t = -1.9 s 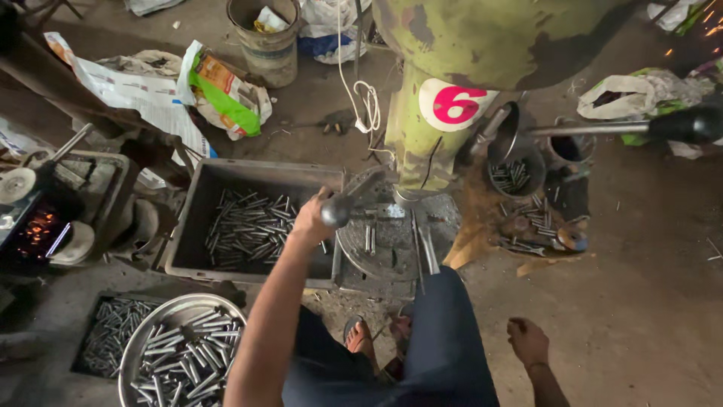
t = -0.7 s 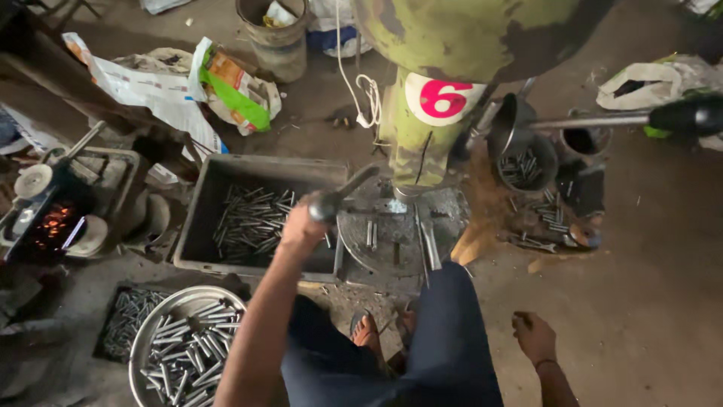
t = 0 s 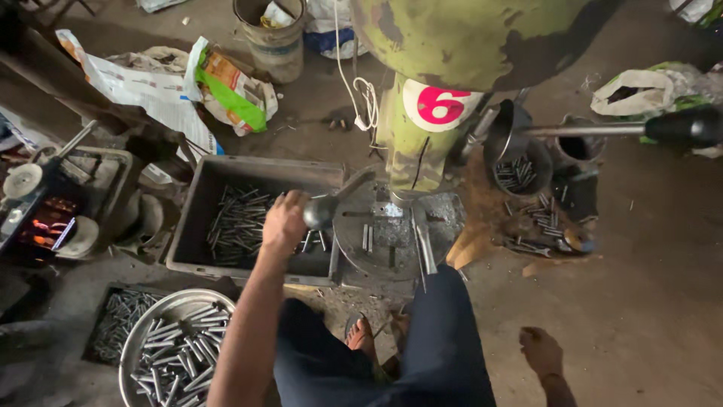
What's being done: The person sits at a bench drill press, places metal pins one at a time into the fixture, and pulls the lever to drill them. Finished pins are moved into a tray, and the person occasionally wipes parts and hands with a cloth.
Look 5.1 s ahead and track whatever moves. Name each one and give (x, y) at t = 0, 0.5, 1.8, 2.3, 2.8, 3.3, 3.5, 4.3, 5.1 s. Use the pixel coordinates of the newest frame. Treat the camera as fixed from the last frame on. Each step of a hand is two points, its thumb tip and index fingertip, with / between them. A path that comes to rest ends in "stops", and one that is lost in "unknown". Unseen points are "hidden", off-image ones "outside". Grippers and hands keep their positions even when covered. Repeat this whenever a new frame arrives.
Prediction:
drill press feed lever with black knobs: (590, 131) (590, 131) (590, 131) (584, 159) (537, 170) (530, 161) (528, 164) (519, 182) (521, 185)
left hand: (312, 211)/(313, 198) (309, 206)/(309, 199) (377, 190)/(381, 175) (386, 235)/(373, 216) (402, 237)/(384, 218) (405, 224)/(392, 194) (402, 224)/(392, 193) (422, 232)/(400, 204) (375, 222)/(355, 206)
right hand: (517, 326)/(520, 324) (521, 327)/(523, 326) (498, 261)/(503, 247) (497, 191)/(542, 152) (507, 197)/(530, 167) (508, 194)/(521, 169) (502, 193)/(515, 173) (496, 204)/(512, 177) (494, 208)/(513, 182)

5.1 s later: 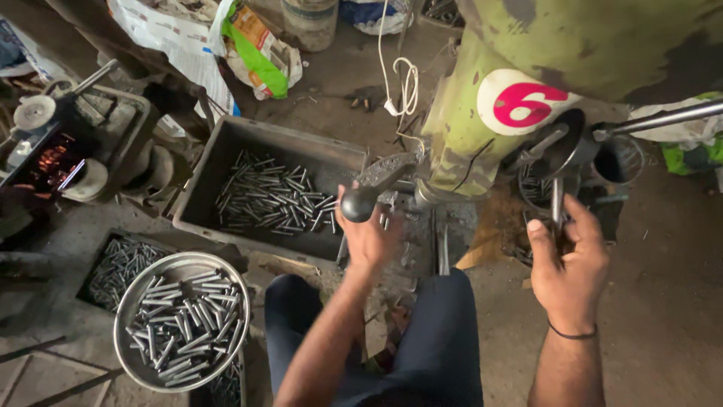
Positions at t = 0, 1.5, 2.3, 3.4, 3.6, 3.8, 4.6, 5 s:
handful of steel pins: hidden (191, 274) (189, 271) (360, 235) (369, 225) stops
left hand: (397, 217)/(378, 197) (207, 272)/(209, 267) (196, 266)/(186, 268) (371, 235)/(363, 234) (370, 237)/(363, 231) (370, 241)/(364, 239) (180, 279)/(163, 280) (183, 277)/(159, 278)
right hand: (534, 224)/(560, 199) (543, 226)/(546, 226) (535, 221)/(559, 206) (527, 218)/(551, 204) (528, 217)/(550, 203) (531, 217)/(553, 209) (537, 213)/(532, 206) (540, 223)/(541, 220)

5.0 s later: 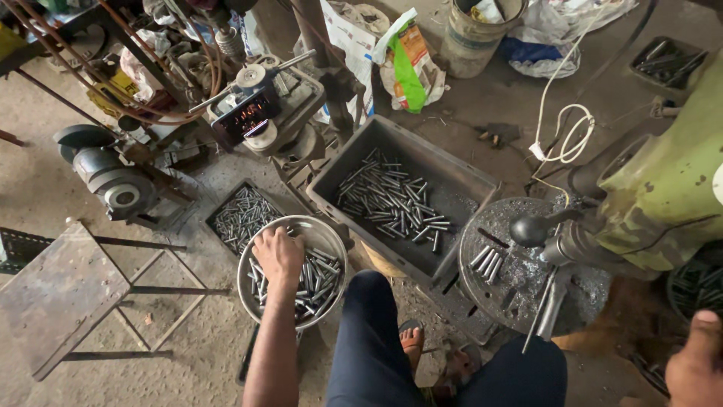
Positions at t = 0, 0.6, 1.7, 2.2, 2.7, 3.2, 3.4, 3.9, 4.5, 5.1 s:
small bunch of steel pins: (290, 232) (333, 235) (462, 256) (460, 259) (455, 264) (456, 267) (456, 267) (457, 267) (464, 261) hidden
left hand: (301, 238)/(284, 231) (343, 233)/(336, 215) (470, 264)/(470, 249) (465, 268)/(470, 251) (464, 270)/(468, 253) (466, 274)/(466, 255) (467, 275)/(466, 255) (467, 274)/(466, 255) (474, 267)/(473, 252) (527, 288)/(519, 252)
right hand: (696, 339)/(696, 337) (703, 320)/outside (708, 313)/outside (714, 312)/outside (710, 310)/outside (718, 309)/outside (717, 310)/outside (719, 307)/outside outside (691, 331)/(694, 348)

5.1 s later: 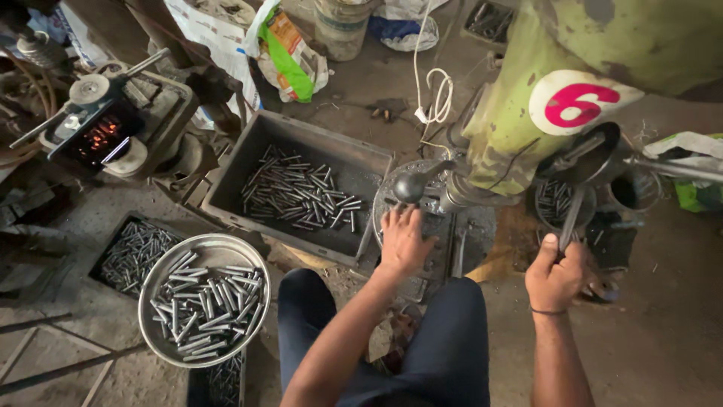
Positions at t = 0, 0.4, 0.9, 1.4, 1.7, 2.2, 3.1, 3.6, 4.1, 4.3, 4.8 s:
drill press feed lever with black knobs: (573, 217) (571, 217) (571, 216) (591, 231) (661, 171) stops
flat steel bar: (459, 251) (459, 251) (459, 251) (459, 251) (459, 251) (481, 255) (592, 282) (569, 275) (509, 261) (540, 260) (513, 249)
thin metal rod: (448, 257) (448, 257) (448, 257) (448, 257) (448, 257) (473, 247) hidden hidden hidden hidden (475, 233)
left hand: (434, 240)/(420, 211) (434, 240)/(423, 217) (433, 240)/(423, 217) (431, 242)/(425, 218) (435, 288)/(445, 271) (456, 307)/(476, 295) (506, 248)/(511, 238) (503, 249)/(502, 247) (493, 240)/(493, 235) (489, 244)/(491, 237) (481, 281)/(486, 271)
right hand: (550, 237)/(555, 249) (551, 235)/(555, 244) (550, 232)/(554, 241) (578, 287)/(584, 285) (512, 278)/(513, 271) (496, 276)/(487, 272) (539, 278)/(535, 280) (532, 275)/(538, 274) (500, 268)/(516, 257) (505, 269)/(511, 262) (513, 275)/(521, 261)

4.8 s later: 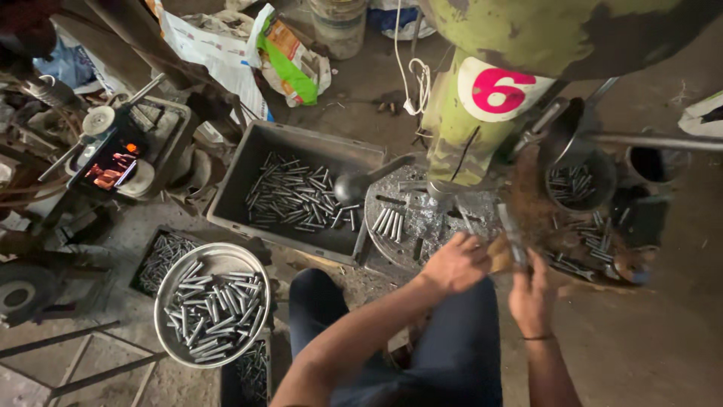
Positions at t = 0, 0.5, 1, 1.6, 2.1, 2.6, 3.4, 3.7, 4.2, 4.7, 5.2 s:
flat steel bar: (512, 237) (457, 244) stops
thin metal rod: (467, 224) (446, 241) stops
steel pin: hidden hidden hidden (326, 173) (347, 218) (355, 231) (340, 215) (338, 210) hidden hidden hidden
left hand: (480, 272)/(486, 262) (336, 190)/(336, 189) (307, 181)/(307, 181) (323, 174)/(326, 171) (344, 223)/(353, 220) (352, 234)/(355, 229) (344, 228)/(337, 227) (339, 219)/(334, 217) (375, 225)/(362, 221) (383, 206)/(382, 200) (397, 204)/(403, 184)
right hand: (516, 264)/(524, 249) (476, 264)/(481, 252) (537, 318)/(545, 314) (525, 306)/(531, 298) (515, 304)/(520, 297) stops

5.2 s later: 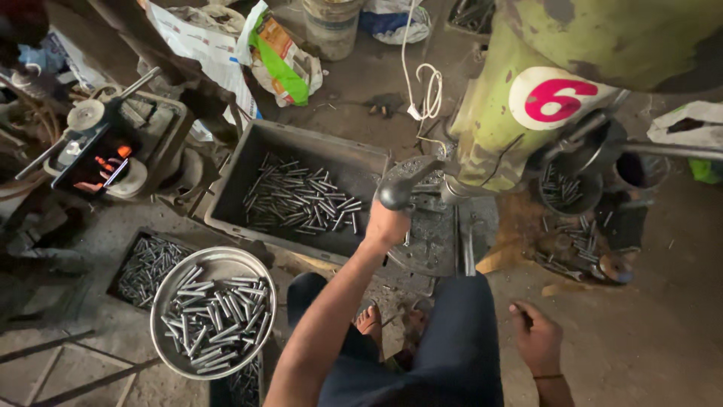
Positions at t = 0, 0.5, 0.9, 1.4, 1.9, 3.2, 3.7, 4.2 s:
drill press feed lever with black knobs: (674, 150) (674, 150) (674, 150) (674, 150) (674, 150) (615, 185) (599, 189) (587, 194)
left hand: (403, 208)/(409, 188) (406, 195)/(408, 189) (392, 195)/(395, 180) (376, 195)/(376, 186) (376, 195)/(382, 182) (438, 236)/(425, 198) (439, 235)/(422, 203) (438, 237)/(419, 208)
right hand: (511, 306)/(516, 300) (515, 303)/(521, 296) (523, 305)/(528, 299) (527, 317)/(533, 313) (527, 310)/(531, 305) (595, 212)/(613, 200) (585, 217)/(595, 189) (579, 218)/(590, 195)

